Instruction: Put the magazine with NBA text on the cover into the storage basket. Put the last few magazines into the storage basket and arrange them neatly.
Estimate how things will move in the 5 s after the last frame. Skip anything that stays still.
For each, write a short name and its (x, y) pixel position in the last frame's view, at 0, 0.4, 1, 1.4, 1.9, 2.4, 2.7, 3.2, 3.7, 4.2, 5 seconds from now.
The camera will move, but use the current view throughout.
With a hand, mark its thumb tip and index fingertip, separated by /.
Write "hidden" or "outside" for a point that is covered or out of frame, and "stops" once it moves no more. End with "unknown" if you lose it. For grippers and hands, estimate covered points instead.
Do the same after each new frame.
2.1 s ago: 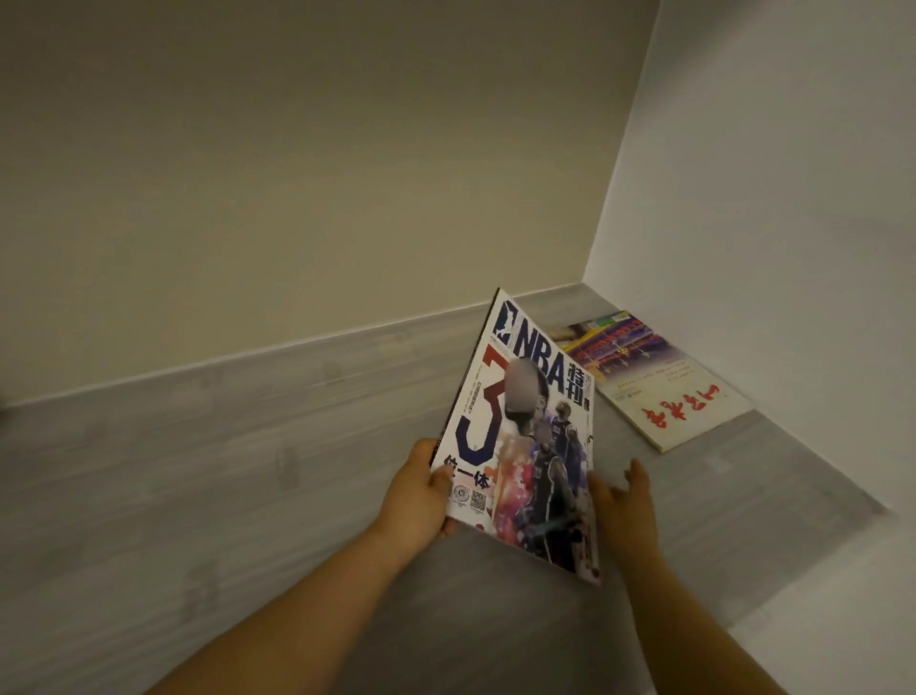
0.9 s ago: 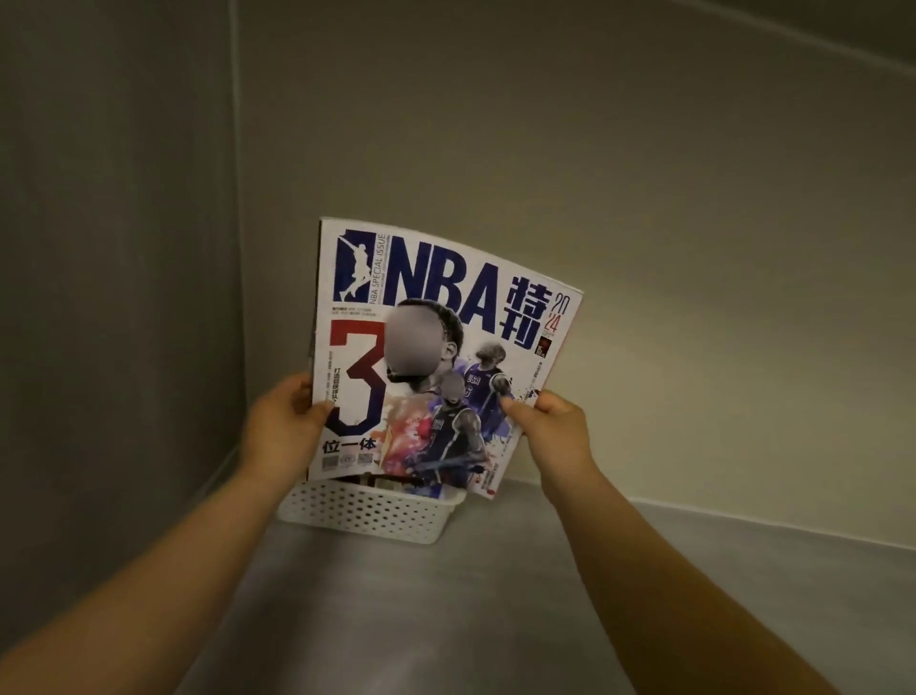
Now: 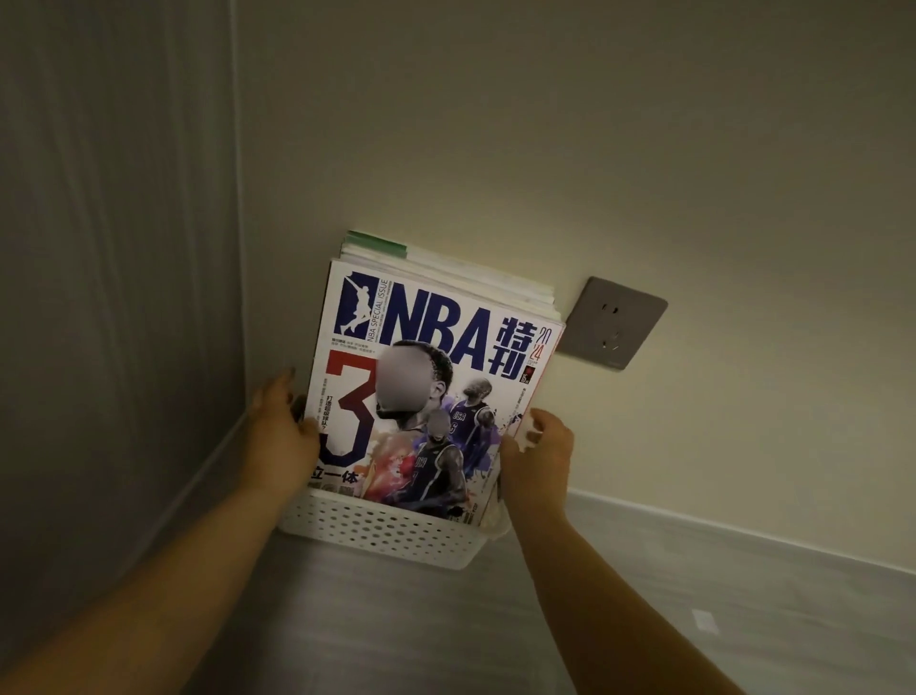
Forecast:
NBA magazine: (426, 394) (426, 393) (373, 368) stops
left hand: (313, 416)/(299, 370) (353, 422)/(323, 371) (585, 631)/(586, 565) outside outside outside outside outside outside outside outside
right hand: (502, 430)/(516, 410) (477, 440)/(494, 397) (758, 643)/(737, 609) outside outside outside outside outside outside outside outside

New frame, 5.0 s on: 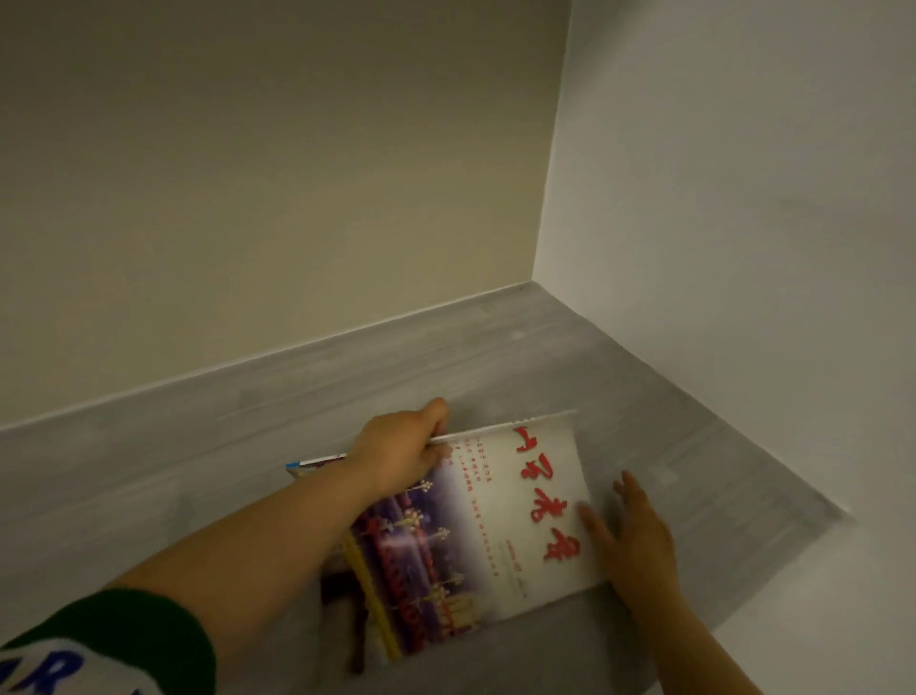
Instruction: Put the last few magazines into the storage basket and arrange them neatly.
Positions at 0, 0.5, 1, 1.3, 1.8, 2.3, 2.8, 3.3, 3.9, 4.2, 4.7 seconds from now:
magazine with red calligraphy title: (455, 533) (263, 411) outside outside outside outside outside outside outside outside outside
left hand: (451, 439)/(435, 439) outside outside outside outside outside outside outside unknown
right hand: (571, 501)/(614, 468) (238, 456)/(217, 443) outside outside outside outside outside outside outside outside outside

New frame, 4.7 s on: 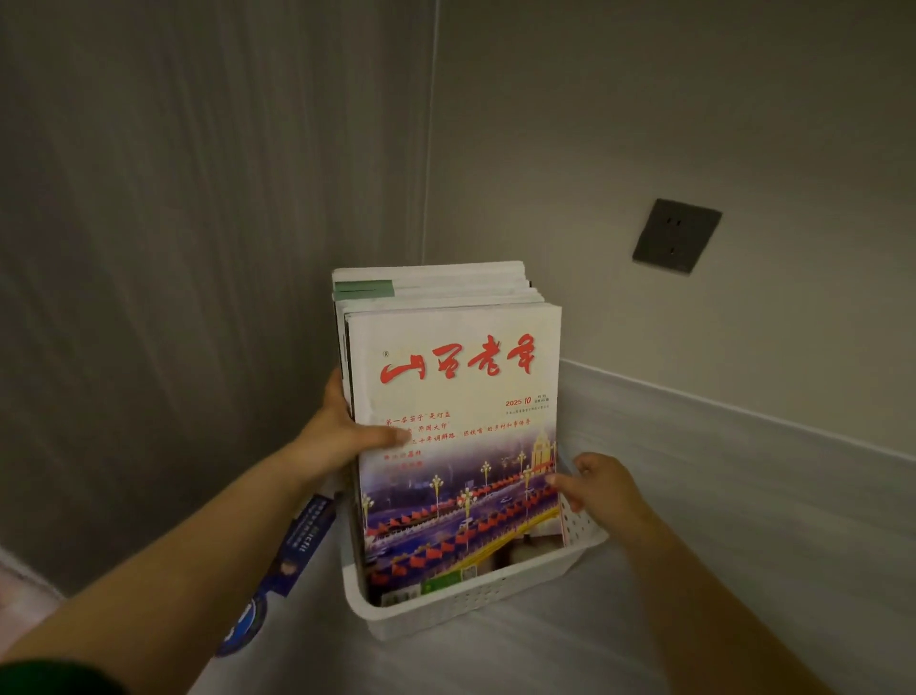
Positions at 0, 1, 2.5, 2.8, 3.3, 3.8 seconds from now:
magazine with red calligraphy title: (458, 447) (328, 472) (280, 490) (279, 488) (280, 474) (282, 452)
white perforated storage basket: (472, 585) (288, 692) outside outside outside (170, 679)
left hand: (405, 440)/(368, 367) (269, 496)/(185, 443) outside outside outside/(380, 680) outside/(360, 664)
right hand: (542, 472)/(565, 486) (384, 564)/(398, 512) (343, 609)/(375, 516) (343, 605)/(370, 513) (391, 511)/(403, 476) (375, 493)/(390, 462)

